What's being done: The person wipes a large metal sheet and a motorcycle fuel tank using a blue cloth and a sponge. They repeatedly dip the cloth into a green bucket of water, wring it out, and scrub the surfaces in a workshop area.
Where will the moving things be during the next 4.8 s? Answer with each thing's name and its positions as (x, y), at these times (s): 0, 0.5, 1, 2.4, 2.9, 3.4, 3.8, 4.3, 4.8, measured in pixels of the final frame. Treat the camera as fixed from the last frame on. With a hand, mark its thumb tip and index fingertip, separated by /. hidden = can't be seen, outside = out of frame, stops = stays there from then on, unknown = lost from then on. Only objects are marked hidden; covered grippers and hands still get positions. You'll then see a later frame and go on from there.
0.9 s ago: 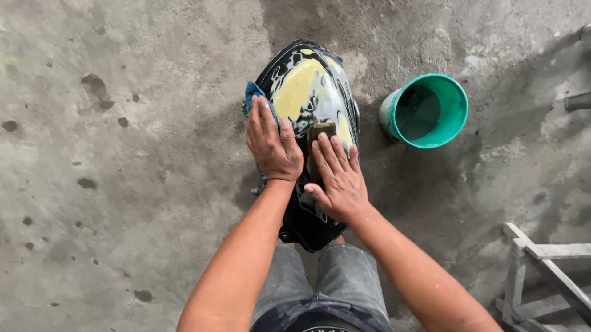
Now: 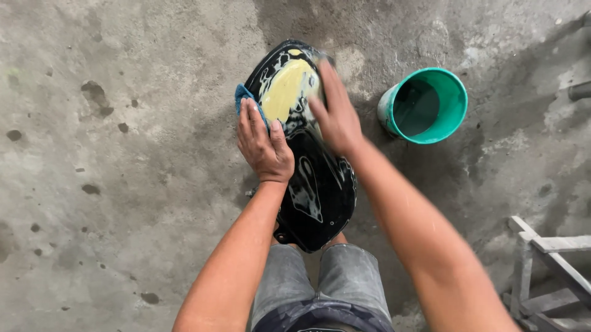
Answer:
blue cloth: (247, 99) (245, 97) (244, 98) (245, 97) (245, 96) (246, 99) (249, 115) (286, 133) (297, 187)
dark rectangular sanding sponge: (323, 78) (313, 54) (316, 79) (316, 126) (316, 117) (309, 127) (309, 165) (341, 186) (346, 188)
left hand: (275, 121)/(250, 100) (276, 121)/(249, 100) (275, 122)/(251, 101) (276, 123)/(250, 102) (277, 122)/(251, 100) (269, 125)/(251, 102) (278, 147)/(255, 117) (326, 167)/(315, 128) (308, 213)/(323, 188)
right hand: (311, 98)/(326, 61) (303, 76)/(311, 46) (291, 116)/(312, 70) (291, 173)/(311, 126) (297, 160)/(313, 115) (299, 171)/(302, 135) (300, 206)/(306, 169) (329, 218)/(333, 188) (343, 218)/(341, 191)

